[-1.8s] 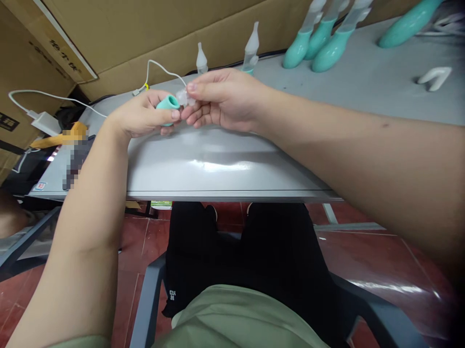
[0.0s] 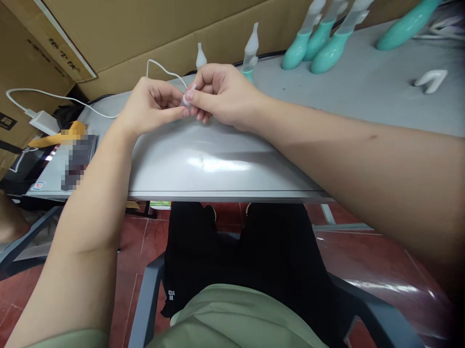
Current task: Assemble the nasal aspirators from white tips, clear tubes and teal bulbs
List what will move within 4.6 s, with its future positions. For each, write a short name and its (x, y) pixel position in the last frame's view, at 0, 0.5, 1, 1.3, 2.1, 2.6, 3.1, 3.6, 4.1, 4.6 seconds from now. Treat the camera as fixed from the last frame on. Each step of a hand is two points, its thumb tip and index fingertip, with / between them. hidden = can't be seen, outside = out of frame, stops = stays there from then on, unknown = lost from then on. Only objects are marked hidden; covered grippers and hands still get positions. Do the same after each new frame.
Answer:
clear tube: (186, 101) (168, 100) (171, 101) (177, 103) (179, 105) (179, 103) (177, 104) (174, 107) (170, 119) (168, 124)
white tip: (192, 90) (186, 101) (179, 138) stops
left hand: (202, 114)/(190, 109) (181, 111)/(170, 104) (187, 115)/(172, 102) (196, 114)/(175, 105) (196, 111)/(178, 108) (191, 110)/(182, 104) (188, 107)/(178, 102) (190, 113)/(179, 106) (178, 130)/(170, 120) (175, 108)/(168, 107)
right hand: (178, 89)/(191, 94) (174, 97)/(191, 103) (171, 121)/(181, 122) (173, 105)/(187, 103) (180, 98)/(185, 104) (177, 102)/(187, 103) (163, 90)/(185, 100) (178, 104)/(188, 101) (188, 121)/(187, 122) (187, 120)/(192, 118)

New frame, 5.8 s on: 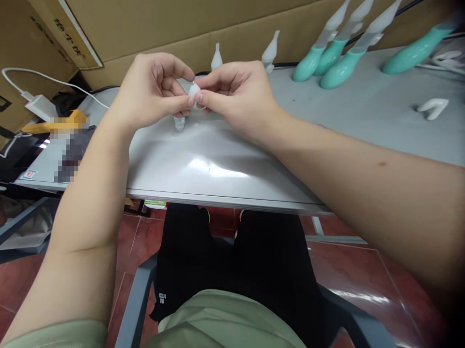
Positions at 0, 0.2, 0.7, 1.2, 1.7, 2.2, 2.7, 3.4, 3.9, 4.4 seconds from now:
white tip: (194, 92) (195, 94) (193, 100) (194, 100) (185, 93) (179, 130) (179, 134) stops
white tip: (217, 58) (217, 58) (217, 58) (217, 58) (217, 58) (217, 58) (217, 58) (217, 58) (216, 59) (231, 53)
left hand: (213, 101)/(193, 90) (217, 103)/(197, 103) (211, 111)/(192, 109) (211, 112)/(194, 111) (202, 99)/(191, 97) (178, 131)/(177, 131) (177, 137)/(175, 134) (185, 134)/(180, 129) (202, 87)/(175, 91) (206, 87)/(196, 82)
right hand: (183, 98)/(195, 90) (184, 100)/(191, 94) (189, 108)/(200, 102) (174, 110)/(199, 102) (178, 103)/(203, 95) (200, 134)/(195, 128) (204, 136)/(194, 132) (204, 133)/(192, 138) (222, 71)/(210, 61) (228, 76)/(228, 62)

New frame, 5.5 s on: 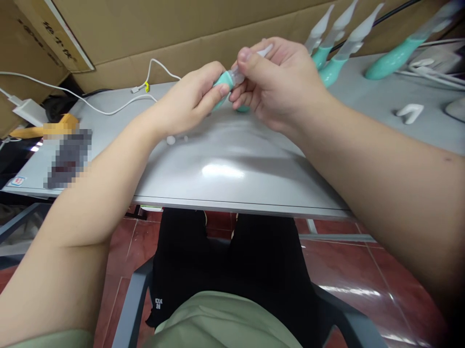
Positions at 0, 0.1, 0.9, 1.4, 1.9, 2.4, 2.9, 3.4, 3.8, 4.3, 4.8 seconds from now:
teal bulb: (222, 88) (221, 86) (212, 105) (210, 116) stops
clear tube: (236, 75) (239, 68) (230, 99) (230, 91) (220, 99) (215, 101) (208, 99) (214, 96) stops
white tip: (262, 53) (261, 55) (249, 68) (250, 66) (235, 84) (222, 95) (215, 133) (212, 136) stops
left hand: (235, 94)/(213, 99) (234, 93)/(217, 97) (208, 111)/(216, 96) unknown
right hand: (220, 48)/(240, 65) (231, 34)/(251, 55) (207, 74)/(235, 86) (213, 59)/(228, 84) (210, 94)/(222, 92) (204, 85)/(228, 91) (215, 140)/(216, 134) (213, 101)/(224, 96) (209, 97)/(222, 98) (215, 96)/(223, 98) (214, 92)/(228, 94)

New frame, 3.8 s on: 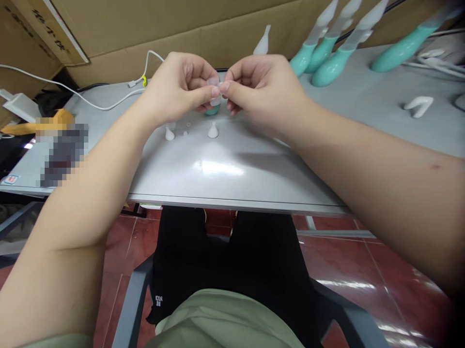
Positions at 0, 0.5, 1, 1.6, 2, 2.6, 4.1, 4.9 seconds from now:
clear tube: (215, 91) (215, 91) (216, 89) (216, 90) (211, 91) (211, 114) stops
white tip: (213, 130) (213, 130) (213, 130) (213, 130) (213, 130) (213, 130) (219, 81) (217, 83)
left hand: (243, 88)/(220, 89) (233, 101)/(222, 93) (245, 90)/(224, 87) (248, 94)/(223, 90) (218, 110)/(218, 97) (206, 122)/(212, 118) (232, 93)/(225, 83) (225, 104)/(220, 91)
right hand: (208, 90)/(222, 91) (215, 89)/(224, 91) (214, 85)/(229, 86) (202, 86)/(229, 87) (219, 93)/(232, 85) (224, 132)/(221, 119) (207, 81)/(221, 80) (210, 87)/(226, 80)

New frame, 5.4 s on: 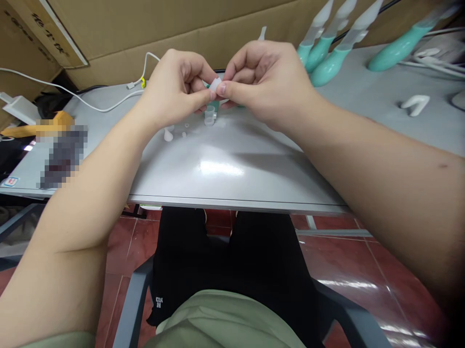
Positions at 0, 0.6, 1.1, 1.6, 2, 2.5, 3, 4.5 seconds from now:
white tip: (216, 86) (217, 79) (220, 82) (213, 99) (210, 132) stops
teal bulb: (246, 79) (246, 79) (246, 79) (246, 79) (246, 79) (245, 90) (246, 91) (211, 91)
clear tube: (253, 67) (253, 67) (253, 67) (253, 67) (253, 67) (254, 65) (257, 61) (235, 69)
left hand: (220, 113)/(218, 97) (227, 103)/(220, 92) (224, 107)/(232, 92) (210, 110)/(219, 107) (200, 133)/(206, 137) (217, 122)/(214, 123) (223, 108)/(218, 114) (232, 101)/(220, 105)
right hand: (210, 91)/(227, 83) (208, 83)/(220, 82) (208, 86)/(231, 76) (228, 110)/(225, 102) (224, 136)/(221, 132) (261, 51)/(266, 48) (251, 73)/(264, 70) (222, 37)/(235, 66)

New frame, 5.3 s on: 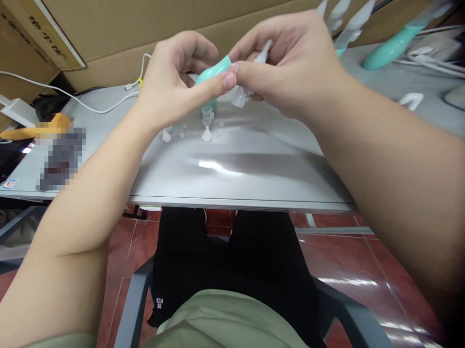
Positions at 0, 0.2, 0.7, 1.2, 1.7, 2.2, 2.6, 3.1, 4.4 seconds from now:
teal bulb: (214, 73) (236, 78) (244, 94) (240, 105) stops
clear tube: (241, 96) (256, 86) (262, 89) (230, 78) (225, 79) (220, 60) (221, 67) (221, 68) (218, 70)
white tip: (263, 54) (278, 42) (277, 50) (254, 49) (245, 62) (252, 62) (239, 131) stops
left hand: (245, 82)/(215, 74) (225, 48)/(213, 68) (227, 74)/(220, 84) (252, 97)/(240, 86) (239, 102)/(231, 88) (233, 85)/(232, 60) (254, 155)/(265, 109) (213, 95)/(221, 69) (231, 86)/(222, 73)
right hand: (222, 73)/(227, 70) (250, 68)/(242, 67) (253, 73)/(246, 64) (211, 54)/(220, 64) (207, 69)/(234, 68) (238, 70)/(241, 63) (242, 134)/(235, 131) (218, 80)/(229, 78) (218, 71)/(233, 72)

